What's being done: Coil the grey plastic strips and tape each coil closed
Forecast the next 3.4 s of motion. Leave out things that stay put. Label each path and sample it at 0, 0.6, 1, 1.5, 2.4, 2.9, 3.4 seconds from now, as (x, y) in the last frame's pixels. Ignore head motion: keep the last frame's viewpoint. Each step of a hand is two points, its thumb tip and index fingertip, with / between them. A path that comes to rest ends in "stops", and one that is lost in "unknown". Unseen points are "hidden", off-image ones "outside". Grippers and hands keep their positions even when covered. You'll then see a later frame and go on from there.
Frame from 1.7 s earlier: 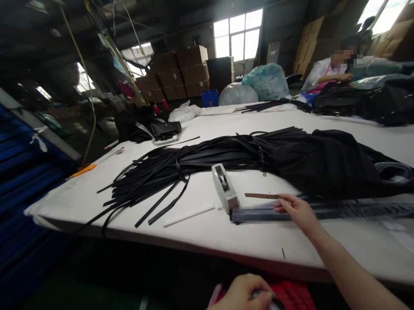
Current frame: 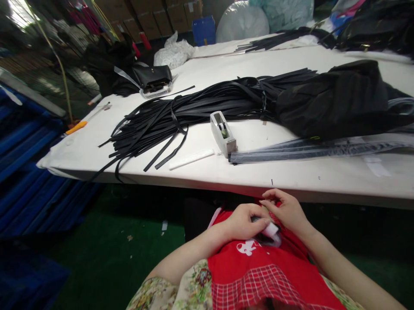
grey plastic strip: (268, 234) (259, 222) (264, 230) (266, 231) (257, 227) (246, 206) hidden
small paper band: (271, 228) (258, 234) (261, 212) (265, 215) (259, 219) (245, 206) hidden
left hand: (267, 220)/(273, 226) (260, 206)/(264, 213) (263, 217)/(261, 227) (264, 214)/(264, 223) (265, 226)/(266, 222) (248, 212)/(247, 203) unknown
right hand: (261, 202)/(263, 200) (268, 249)/(257, 241) (264, 208)/(264, 214) (261, 209)/(260, 214) (268, 222)/(254, 215) (247, 152)/(242, 151) (230, 142)/(231, 148)

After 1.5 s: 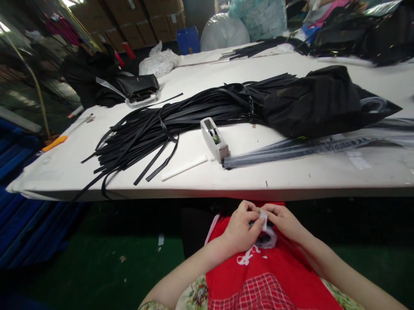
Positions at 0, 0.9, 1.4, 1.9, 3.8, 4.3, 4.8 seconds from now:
grey plastic strip: (266, 236) (257, 233) (244, 212) hidden (224, 191) (313, 143) outside
small paper band: (263, 220) (258, 224) (243, 212) hidden hidden hidden hidden
left hand: (263, 219)/(263, 228) (265, 232)/(265, 227) (246, 219)/(244, 209) unknown
right hand: (259, 214)/(258, 219) (267, 226)/(252, 221) (240, 157)/(235, 156) (222, 148)/(224, 154) (229, 207)/(226, 207) unknown

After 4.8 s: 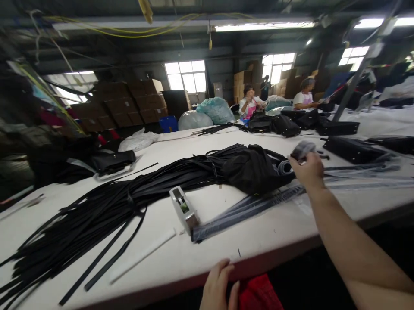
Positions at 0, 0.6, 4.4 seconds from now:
grey plastic strip: hidden (242, 216) (241, 255)
left hand: (231, 283)/(232, 268) (210, 237)/(213, 236) (228, 243)/(249, 278)
right hand: (296, 157)/(305, 156) (252, 262)/(250, 262) (264, 262)/(262, 241)

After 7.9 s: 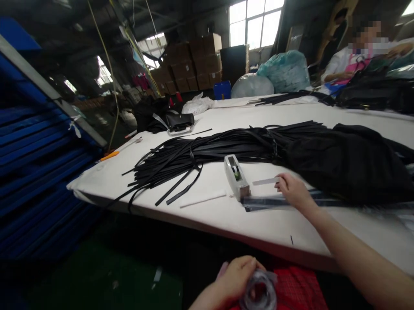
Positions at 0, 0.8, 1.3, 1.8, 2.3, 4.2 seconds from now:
grey plastic strip: hidden (267, 299) (269, 309) (274, 309) (269, 299) (245, 247)
small paper band: (265, 182) (281, 307) (273, 289) (279, 297) (274, 296) (246, 246)
right hand: (278, 180)/(274, 180) outside (275, 284)/(278, 291) (272, 277)/(271, 283) (272, 285)/(271, 290) (257, 207)/(259, 213)

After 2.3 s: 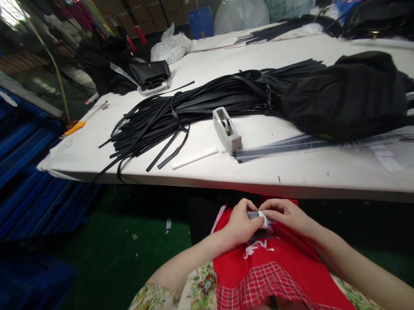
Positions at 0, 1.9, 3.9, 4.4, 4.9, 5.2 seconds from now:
grey plastic strip: (259, 221) (238, 190) (262, 179) outside outside hidden
small paper band: (263, 219) (240, 189) (263, 180) hidden hidden hidden
left hand: (260, 221)/(255, 213) (247, 189)/(242, 186) unknown
right hand: (262, 212)/(260, 215) (250, 156)/(251, 161) (268, 194)/(261, 184) outside (384, 148)/(373, 148) (294, 171)/(291, 172)

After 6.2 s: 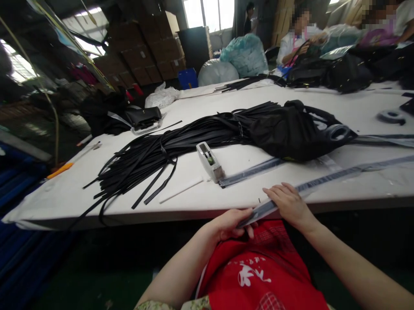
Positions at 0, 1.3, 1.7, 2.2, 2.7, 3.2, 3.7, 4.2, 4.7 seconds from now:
grey plastic strip: (268, 207) hidden (273, 212) (277, 209) (248, 199) (263, 207) (239, 176) (249, 210) (249, 213)

